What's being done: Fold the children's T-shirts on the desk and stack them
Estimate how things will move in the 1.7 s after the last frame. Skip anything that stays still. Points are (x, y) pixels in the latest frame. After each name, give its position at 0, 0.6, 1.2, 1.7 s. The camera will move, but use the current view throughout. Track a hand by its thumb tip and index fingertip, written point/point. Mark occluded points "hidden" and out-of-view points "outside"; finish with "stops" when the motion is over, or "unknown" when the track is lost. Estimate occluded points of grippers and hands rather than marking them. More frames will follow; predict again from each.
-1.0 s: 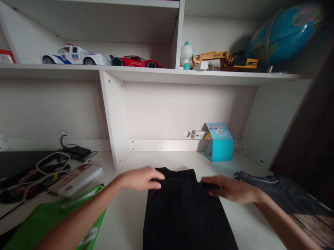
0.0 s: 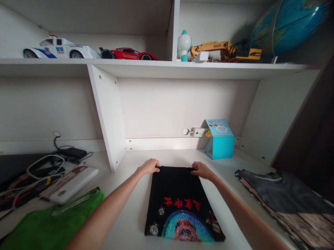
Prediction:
black T-shirt with colorful round print: (182, 205) (187, 190) (180, 190) (190, 202)
left hand: (159, 171)/(159, 169) (148, 184)/(156, 181) (209, 245)/(221, 225) (165, 177)/(173, 172)
right hand: (190, 168)/(192, 168) (219, 234)/(206, 212) (196, 182)/(189, 174) (194, 245)/(189, 224)

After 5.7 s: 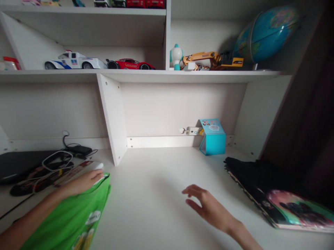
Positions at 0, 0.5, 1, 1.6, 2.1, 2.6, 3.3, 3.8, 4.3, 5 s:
green Cheers T-shirt: hidden (175, 182) (194, 217) (198, 214) (189, 215) (174, 208) (177, 196) (172, 183) (178, 187) (177, 186)
right hand: (189, 200)/(182, 195) (174, 201)/(174, 184) (210, 232)/(210, 231) (233, 197)/(232, 202) (246, 200)/(242, 196) (241, 153)/(242, 154) (183, 192)/(186, 178) (181, 183)/(178, 172) (209, 204)/(209, 202) (162, 218)/(156, 216)

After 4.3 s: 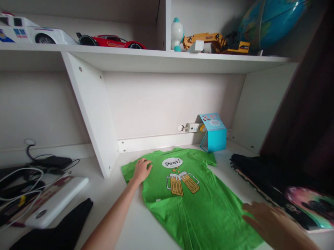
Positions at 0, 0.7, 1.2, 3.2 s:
green Cheers T-shirt: (188, 198) (189, 199) (182, 194) (189, 201)
right hand: (231, 218)/(228, 213) outside (169, 154)/(170, 152) (212, 162)/(213, 159)

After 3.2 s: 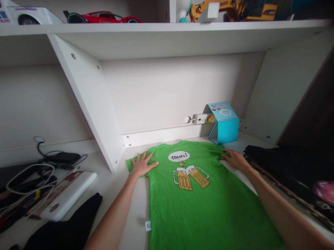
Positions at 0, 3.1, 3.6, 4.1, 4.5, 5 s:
green Cheers T-shirt: (198, 194) (209, 212) (207, 208) (204, 201) (199, 200) (200, 203)
left hand: (157, 163)/(152, 152) (175, 144)/(174, 143) (170, 149)/(171, 147) (168, 162)/(162, 154) stops

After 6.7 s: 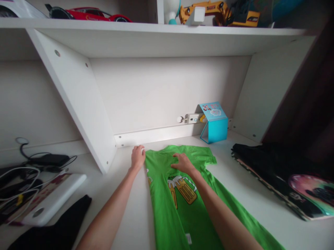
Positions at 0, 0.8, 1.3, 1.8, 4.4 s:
green Cheers T-shirt: (189, 197) (192, 198) (191, 200) (182, 211) (181, 201)

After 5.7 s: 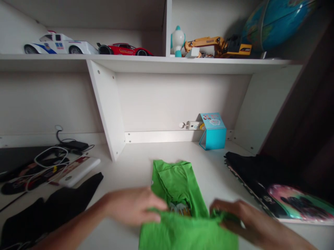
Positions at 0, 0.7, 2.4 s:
green Cheers T-shirt: (180, 212) (175, 188) (186, 183)
right hand: (214, 213)/(205, 207) (185, 164)/(186, 162) (211, 185)/(213, 191)

